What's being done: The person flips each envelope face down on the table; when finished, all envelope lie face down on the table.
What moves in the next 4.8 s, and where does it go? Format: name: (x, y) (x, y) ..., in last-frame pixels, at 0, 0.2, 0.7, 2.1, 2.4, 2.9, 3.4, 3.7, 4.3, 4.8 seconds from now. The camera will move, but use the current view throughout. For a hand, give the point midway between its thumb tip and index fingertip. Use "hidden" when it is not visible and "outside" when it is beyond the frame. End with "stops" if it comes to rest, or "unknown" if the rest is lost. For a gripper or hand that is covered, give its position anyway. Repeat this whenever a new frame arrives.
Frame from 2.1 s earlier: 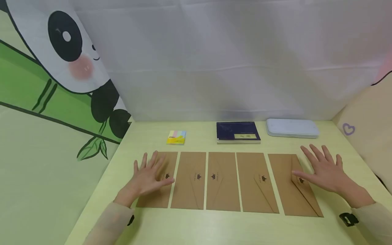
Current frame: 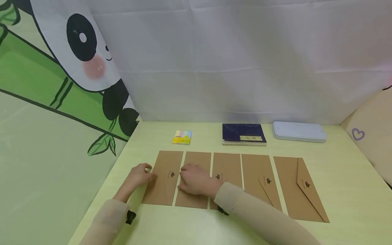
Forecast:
left hand: (148, 171) (148, 172) (149, 172) (150, 173) (150, 171) (151, 173) (146, 169) (146, 167) (149, 164) (153, 160)
right hand: (176, 181) (176, 183) (175, 183) (174, 181) (174, 181) (174, 182) (173, 182) (173, 182) (168, 180) (159, 174)

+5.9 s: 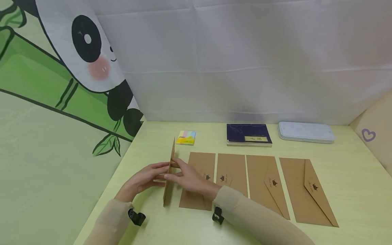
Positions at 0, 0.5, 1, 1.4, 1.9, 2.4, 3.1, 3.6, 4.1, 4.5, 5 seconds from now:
left hand: (165, 166) (166, 163) (162, 166) (160, 168) (158, 171) (158, 172) (169, 168) (182, 174) (184, 173) stops
right hand: (163, 165) (169, 165) (171, 170) (172, 176) (172, 181) (173, 178) (184, 176) (206, 176) (208, 176) (206, 173) (205, 172)

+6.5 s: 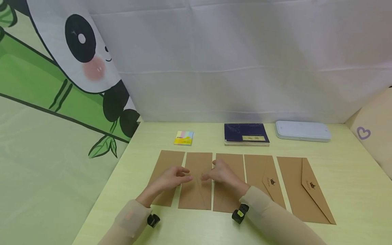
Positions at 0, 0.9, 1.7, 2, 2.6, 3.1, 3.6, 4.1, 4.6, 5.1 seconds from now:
left hand: (186, 174) (183, 171) (182, 173) (182, 173) (177, 171) (181, 163) (186, 159) (191, 161) (193, 163) (193, 166)
right hand: (202, 169) (201, 170) (203, 177) (205, 178) (204, 178) (198, 176) (190, 166) (191, 167) (191, 165) (193, 164)

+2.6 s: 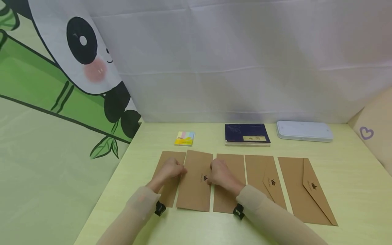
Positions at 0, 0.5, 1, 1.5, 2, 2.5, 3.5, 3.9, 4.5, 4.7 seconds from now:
left hand: (178, 171) (181, 164) (187, 159) (191, 161) (193, 163) (193, 166) (185, 171) (184, 175) (183, 179) (184, 179)
right hand: (204, 178) (198, 176) (191, 167) (191, 168) (191, 166) (193, 164) (203, 171) (203, 176) (203, 182) (203, 181)

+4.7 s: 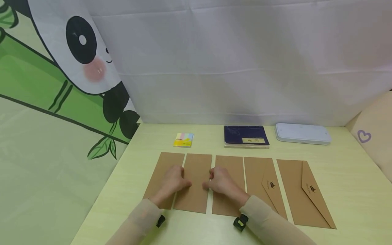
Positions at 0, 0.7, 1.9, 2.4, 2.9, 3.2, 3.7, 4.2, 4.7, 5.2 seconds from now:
left hand: (182, 181) (189, 179) (211, 183) (214, 182) (215, 181) (214, 184) (214, 182) (216, 179) (222, 174) (223, 168)
right hand: (202, 183) (213, 181) (228, 174) (229, 173) (232, 167) (232, 167) (233, 169) (232, 168) (224, 175) (223, 175)

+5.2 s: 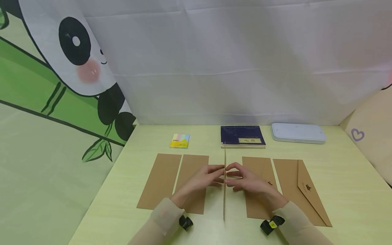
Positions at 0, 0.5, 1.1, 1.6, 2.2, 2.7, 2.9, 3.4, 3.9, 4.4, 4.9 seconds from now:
left hand: (219, 168) (218, 167) (211, 170) (207, 172) (208, 184) (207, 184) (208, 184) (218, 179) (233, 190) (239, 194) (242, 193)
right hand: (220, 175) (220, 173) (222, 177) (225, 177) (225, 178) (225, 179) (226, 179) (235, 178) (248, 177) (259, 181) (261, 184)

